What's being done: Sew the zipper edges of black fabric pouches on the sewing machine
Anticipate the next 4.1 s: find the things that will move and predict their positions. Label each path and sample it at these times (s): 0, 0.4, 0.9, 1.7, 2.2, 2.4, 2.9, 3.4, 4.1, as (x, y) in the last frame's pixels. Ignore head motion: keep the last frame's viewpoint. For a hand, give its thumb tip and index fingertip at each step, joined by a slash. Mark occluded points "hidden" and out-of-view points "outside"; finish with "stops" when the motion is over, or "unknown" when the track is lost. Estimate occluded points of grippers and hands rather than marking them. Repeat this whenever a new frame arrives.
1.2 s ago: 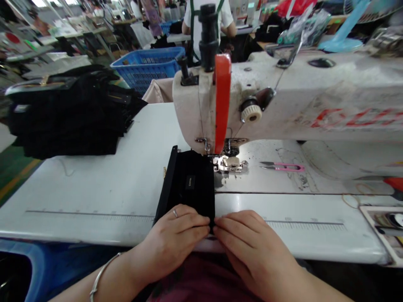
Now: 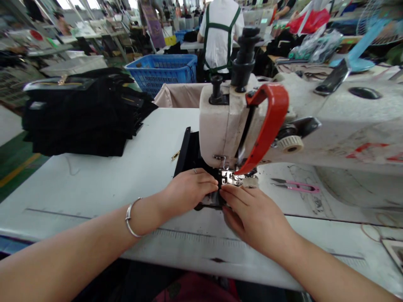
black zippered fabric pouch: (192, 162) (191, 150) (188, 153) (180, 199) (184, 195) (184, 195) (183, 176) (182, 159) (183, 169)
left hand: (212, 188)/(219, 189) (212, 174)/(218, 176) (211, 176)/(218, 178) (209, 200)/(222, 189) (216, 228)/(223, 210) (214, 226)/(223, 210) (211, 202)/(221, 190) (208, 188)/(218, 180) (218, 191)/(221, 190)
right hand: (227, 206)/(220, 196) (227, 205)/(218, 195) (227, 204)/(217, 196) (231, 206)/(219, 198) (237, 204)/(225, 203) (236, 206)/(222, 200) (234, 203)/(221, 187) (240, 193)/(234, 185) (229, 196)/(222, 191)

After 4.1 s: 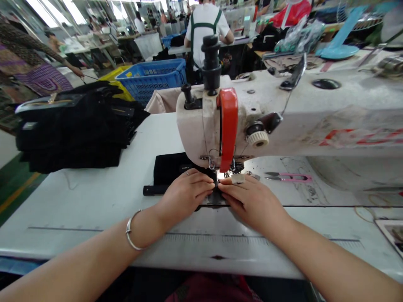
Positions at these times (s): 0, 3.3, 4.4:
black zippered fabric pouch: (178, 173) (63, 122) (60, 122)
left hand: (214, 190)/(217, 189) (26, 125)/(18, 116) (152, 220)/(155, 216)

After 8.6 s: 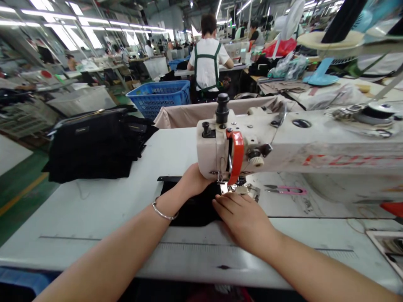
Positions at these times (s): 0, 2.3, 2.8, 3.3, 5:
black zippered fabric pouch: (194, 204) (191, 197) (188, 199) stops
left hand: (215, 173)/(216, 172) (205, 215)/(219, 199) (211, 220)/(218, 205) (198, 206)/(211, 200) (206, 215)/(224, 202)
right hand: (222, 214)/(212, 202) (253, 220)/(245, 217) (233, 214)/(225, 213) (232, 204)/(227, 200) (244, 194)/(243, 183)

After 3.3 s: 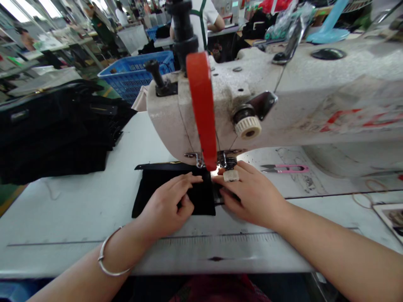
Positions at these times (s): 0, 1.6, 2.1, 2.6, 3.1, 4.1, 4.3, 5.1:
black zippered fabric pouch: (171, 190) (171, 191) (173, 189) (171, 190) (171, 186) (173, 180) stops
left hand: (185, 197)/(200, 188) (195, 205)/(215, 188) (187, 189)/(205, 177) (196, 207)/(214, 189) (201, 197)/(211, 184) (203, 204)/(212, 200) (204, 202)/(212, 199) (207, 197)/(211, 195)
right hand: (224, 191)/(218, 186) (237, 179)/(235, 166) (230, 179)/(232, 171) (224, 221)/(215, 214) (222, 214)/(213, 212) (223, 215)/(218, 214) (227, 213)/(222, 215) (226, 208)/(216, 204)

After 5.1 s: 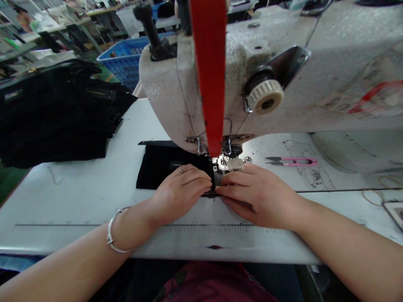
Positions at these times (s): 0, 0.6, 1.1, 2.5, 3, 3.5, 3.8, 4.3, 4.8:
black zippered fabric pouch: (174, 168) (172, 167) (173, 158) (157, 160) (182, 214) (191, 206) (189, 202) stops
left hand: (209, 187)/(213, 186) (206, 189)/(213, 188) (201, 182)/(211, 181) (188, 172)/(206, 163) (195, 180)/(208, 173) (185, 174)/(183, 171) (173, 192)/(165, 189) (157, 230)/(147, 193) (207, 252)/(220, 242)
right hand: (228, 199)/(217, 195) (229, 202)/(218, 198) (225, 197)/(212, 183) (220, 190)/(211, 177) (220, 196)/(207, 182) (224, 195)/(212, 183) (226, 193)/(215, 188) (217, 214)/(223, 216) (231, 263)/(223, 260)

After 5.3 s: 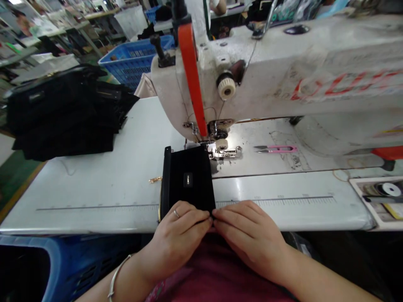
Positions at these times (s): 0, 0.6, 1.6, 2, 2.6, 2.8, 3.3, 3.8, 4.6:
black zippered fabric pouch: (188, 185) (185, 171) (185, 169) (184, 157) (180, 141) (177, 135) (170, 139) (173, 180) (174, 178)
left hand: (203, 228)/(215, 224) (201, 210)/(209, 209) (202, 205)/(210, 204) (201, 193)/(209, 190) (201, 165)/(207, 163) (201, 155)/(206, 156) (200, 155)/(205, 155) (202, 175)/(210, 164) (205, 196)/(212, 187)
right hand: (223, 233)/(214, 227) (220, 220)/(209, 212) (221, 215)/(209, 208) (217, 202)/(208, 198) (214, 177)/(208, 170) (213, 176)/(207, 170) (214, 173)/(207, 169) (221, 176)/(210, 175) (226, 176)/(210, 169)

